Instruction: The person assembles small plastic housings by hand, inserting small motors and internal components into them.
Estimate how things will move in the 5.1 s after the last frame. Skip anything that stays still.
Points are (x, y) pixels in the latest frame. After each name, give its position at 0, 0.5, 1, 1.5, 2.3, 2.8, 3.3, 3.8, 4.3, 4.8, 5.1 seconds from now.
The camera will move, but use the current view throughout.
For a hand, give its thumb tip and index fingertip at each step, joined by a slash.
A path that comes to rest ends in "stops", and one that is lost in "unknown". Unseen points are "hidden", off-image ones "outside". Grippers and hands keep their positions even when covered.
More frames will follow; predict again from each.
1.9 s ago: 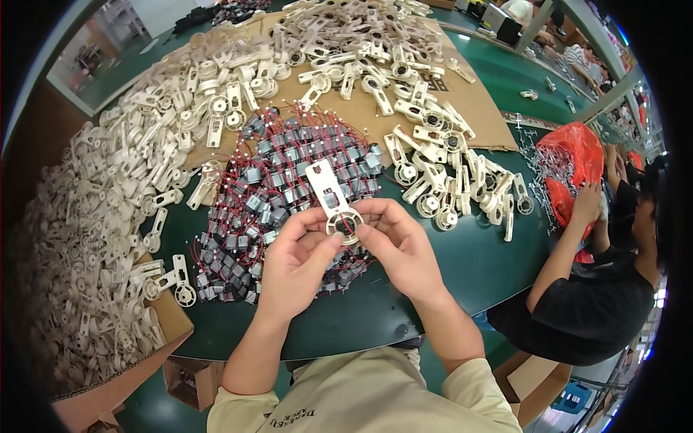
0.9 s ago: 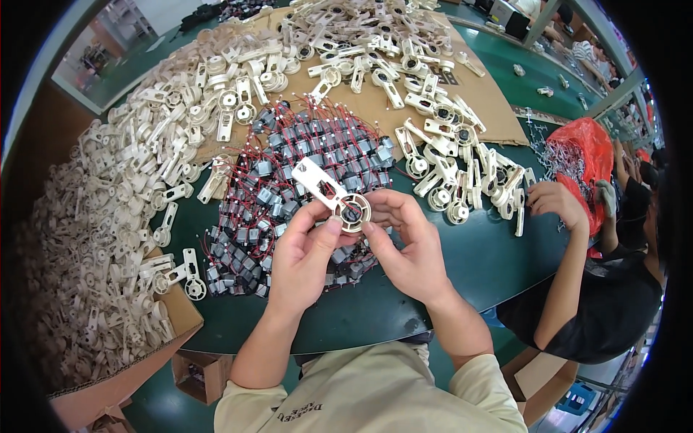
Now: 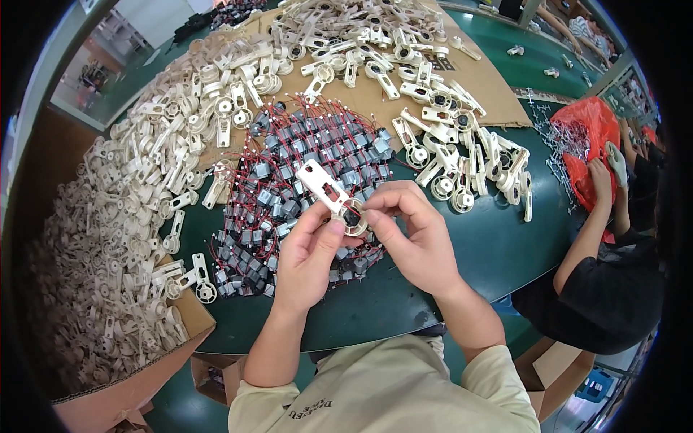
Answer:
cream plastic housing: (332, 198) (330, 198) (327, 209) (325, 200) (333, 198) (339, 198) (341, 202) (336, 201) (338, 202) (356, 205) (356, 204)
small motor with red wires: (352, 218) (352, 215) hidden hidden (349, 221) (352, 226) (344, 228) (344, 228) (350, 229) (341, 229) (345, 226)
left hand: (336, 221)/(343, 196) (346, 230)/(342, 204) (328, 233)/(321, 212) (321, 227)/(317, 209) (338, 228)/(342, 199) (343, 236)/(342, 202) (320, 222)/(345, 213) (318, 224)/(342, 209) (340, 239)/(337, 200) (365, 238)/(335, 208) (358, 236)/(334, 202)
right hand: (371, 219)/(371, 209) (367, 220)/(371, 216) (358, 234)/(359, 210) (354, 231)/(354, 214) (367, 232)/(365, 212) (363, 242)/(364, 217) (362, 243)/(363, 231) (363, 244)/(364, 237) (365, 241)/(366, 217) (375, 219)/(381, 197) (354, 237)/(375, 189)

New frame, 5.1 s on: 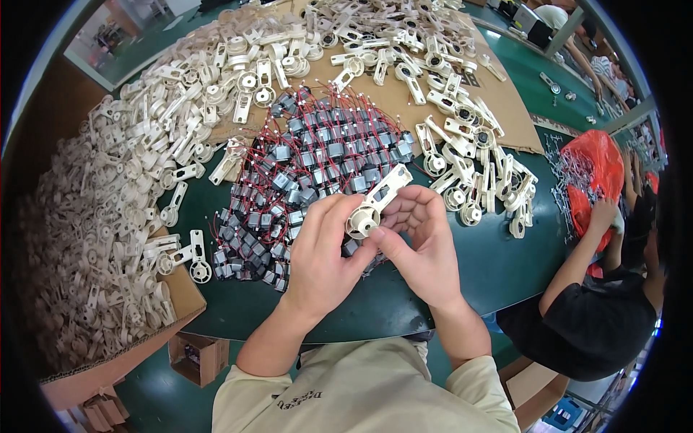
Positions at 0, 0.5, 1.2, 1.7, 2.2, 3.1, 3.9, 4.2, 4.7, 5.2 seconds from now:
cream plastic housing: (377, 202) (394, 208) (391, 208) (391, 208) (390, 208) (373, 189) (341, 194) (321, 182) (295, 190) (269, 191)
small motor with red wires: (363, 223) hidden hidden hidden hidden (366, 219) (374, 230) (393, 216) (385, 238) (378, 258)
left hand: (373, 234)/(357, 197) (375, 243)/(370, 205) (372, 238)/(364, 202) (372, 237)/(364, 201) (371, 236)/(364, 201) (324, 209)/(355, 193) (303, 202)/(325, 198) (304, 204)/(321, 179) (279, 205)/(310, 180) (248, 208)/(289, 188)
right hand: (371, 236)/(397, 191) (374, 238)/(385, 205) (377, 241)/(384, 205) (377, 240)/(383, 206) (378, 240)/(383, 208) (385, 239)/(401, 207) (375, 248)/(389, 224) (401, 229)/(401, 206) (377, 250)/(360, 246) (376, 275)/(362, 248)

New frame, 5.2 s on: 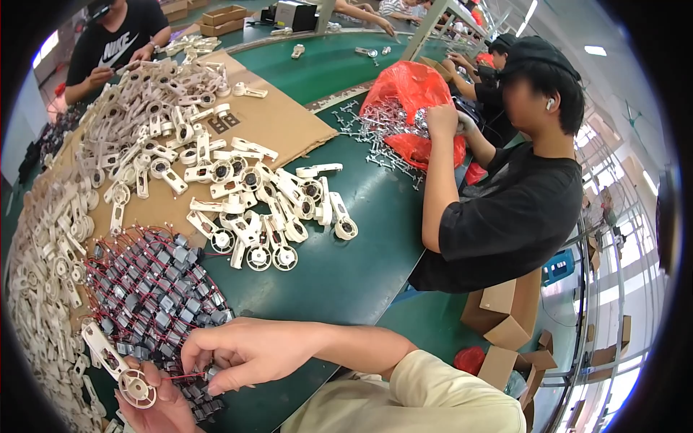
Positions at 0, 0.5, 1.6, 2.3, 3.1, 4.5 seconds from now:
cream plastic housing: (117, 366) (107, 359) (144, 323) (180, 323) (171, 338) hidden
small motor with red wires: (212, 373) (204, 359) (208, 364) (203, 336) (191, 355) hidden
left hand: (116, 387)/(126, 355) (115, 384)/(110, 343) (149, 357)/(146, 321) (200, 355)/(184, 325) (188, 352)/(183, 330) outside/(135, 428)
right hand: (219, 389)/(196, 373) (211, 375)/(191, 360) (218, 379)/(198, 356) (209, 349)/(197, 327) (206, 348)/(185, 332) (262, 350)/(247, 349)

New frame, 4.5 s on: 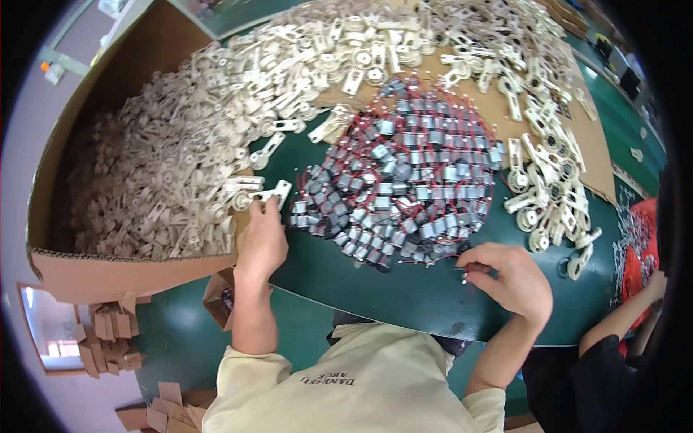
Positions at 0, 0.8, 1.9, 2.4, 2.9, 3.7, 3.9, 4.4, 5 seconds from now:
cream plastic housing: (263, 197) hidden (466, 164) (465, 167) (440, 149) (427, 139) (435, 144) (466, 165) (451, 165)
small motor with red wires: hidden hidden hidden (485, 220) (460, 212) (454, 201) (457, 202) (462, 196) (446, 193)
left hand: (276, 226)/(274, 201) (408, 132)/(393, 107) (438, 182)/(448, 167) (453, 200)/(453, 179) (426, 166)/(427, 156) (403, 151)/(411, 141) (422, 168)/(423, 144) (448, 198)/(451, 176) (449, 198)/(454, 173)
right hand: (474, 274)/(468, 262) (456, 134)/(458, 133) (471, 195)/(479, 194) (467, 201)/(474, 193) (457, 225)/(461, 208) (446, 216)/(457, 195) (448, 216)/(462, 192) (458, 209)/(473, 190) (466, 202)/(471, 183)

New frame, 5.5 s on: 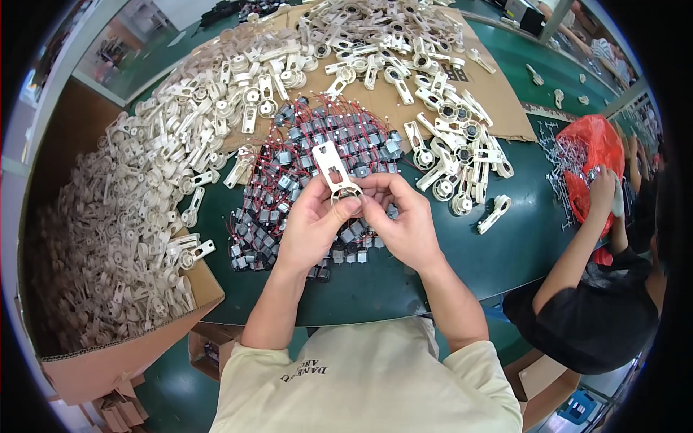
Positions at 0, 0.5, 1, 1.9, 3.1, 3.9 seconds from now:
cream plastic housing: (338, 176) (366, 183) (376, 179) (450, 127) (486, 95) hidden
small motor with red wires: (348, 197) hidden hidden (442, 143) hidden hidden
cream plastic housing: (238, 168) (238, 168) (238, 168) hidden (295, 160) (353, 178)
left hand: (353, 202)/(350, 177) (361, 209)/(359, 184) (366, 210)/(364, 188) (263, 163)/(259, 149) (296, 177)/(288, 158) (358, 217)/(350, 179)
right hand: (363, 201)/(364, 185) (372, 198)/(372, 180) (372, 195)/(373, 182) (449, 154)/(454, 138) (383, 178)/(371, 187) (364, 200)/(364, 198)

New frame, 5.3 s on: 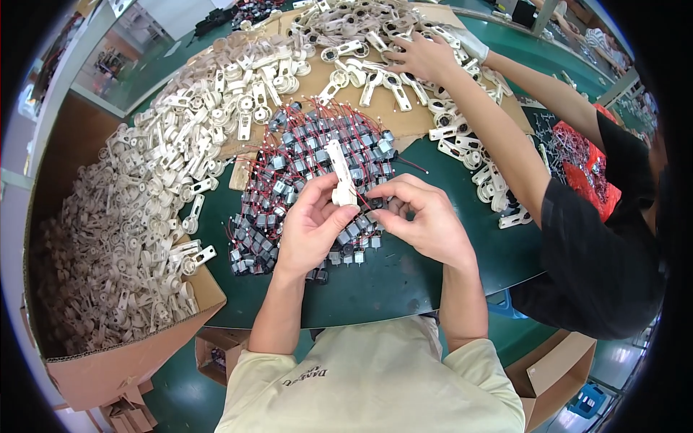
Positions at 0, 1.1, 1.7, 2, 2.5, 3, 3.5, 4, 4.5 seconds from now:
cream plastic housing: (341, 176) (349, 173) (331, 189) (325, 188) (346, 177) (338, 180) hidden hidden hidden
small motor with red wires: (378, 202) (361, 195) (339, 208) (336, 209) (357, 198) (352, 199) hidden hidden hidden
cream plastic housing: (194, 214) (194, 214) (194, 214) (194, 214) (194, 214) (194, 214) (189, 216) (190, 208) (300, 166)
small motor with red wires: hidden hidden hidden hidden hidden hidden hidden (369, 198) (374, 185)
left hand: (346, 213)/(336, 182) (353, 212)/(351, 178) (346, 212)/(343, 184) (341, 207)/(338, 184) (351, 211)/(342, 186) (353, 214)/(341, 190) (189, 218)/(177, 214) (197, 219)/(182, 210) (296, 189)/(304, 165)
right hand: (372, 216)/(369, 197) (363, 208)/(369, 190) (363, 204)/(355, 187) (353, 210)/(346, 188) (359, 200)/(358, 180) (356, 197)/(355, 181) (441, 151)/(447, 132) (374, 207)/(370, 193) (371, 202)/(370, 177)

